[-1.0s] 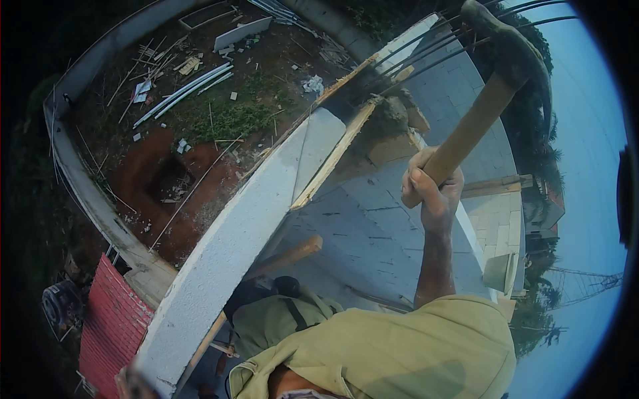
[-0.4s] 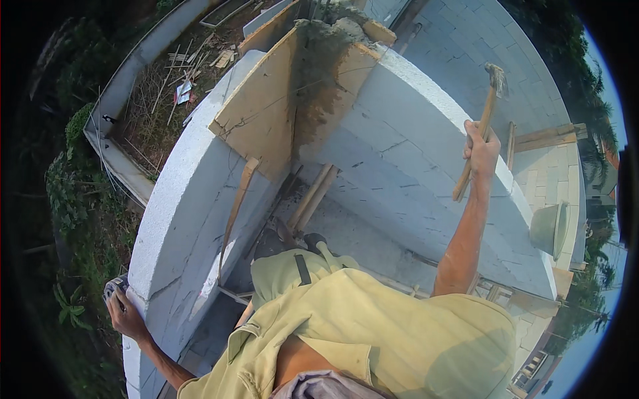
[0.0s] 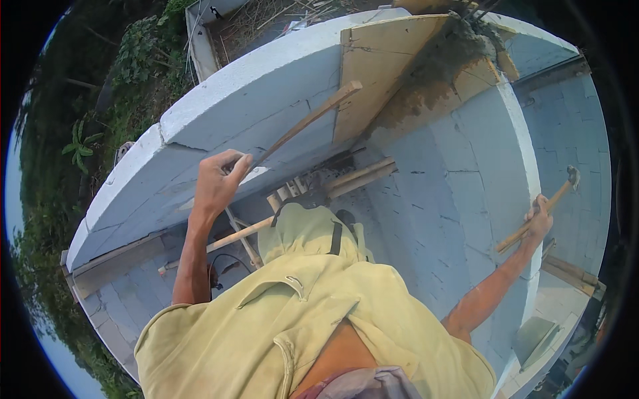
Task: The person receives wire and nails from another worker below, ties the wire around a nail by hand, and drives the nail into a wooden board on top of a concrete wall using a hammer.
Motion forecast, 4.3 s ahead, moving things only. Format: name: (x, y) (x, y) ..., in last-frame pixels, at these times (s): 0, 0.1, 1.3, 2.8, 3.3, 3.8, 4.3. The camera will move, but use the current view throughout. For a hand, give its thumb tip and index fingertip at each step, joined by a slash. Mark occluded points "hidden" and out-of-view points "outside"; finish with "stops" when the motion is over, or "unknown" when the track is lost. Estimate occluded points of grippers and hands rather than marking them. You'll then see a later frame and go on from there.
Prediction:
claw hammer with wooden handle: (542, 210) (545, 206) (553, 216) (557, 212) (558, 209) (558, 213) (557, 226)
left hand: (250, 157)/(246, 163) (302, 176)/(298, 182) (203, 111)/(195, 96) (199, 135)/(199, 109) (207, 139)/(198, 123) (200, 126)/(200, 103) (192, 131)/(192, 114)
right hand: (542, 193)/(540, 194) (542, 189)/(540, 191) (547, 202)/(545, 211) (553, 206)/(550, 212) (552, 204)/(550, 211) (553, 205)/(551, 211) (554, 211)/(552, 217)

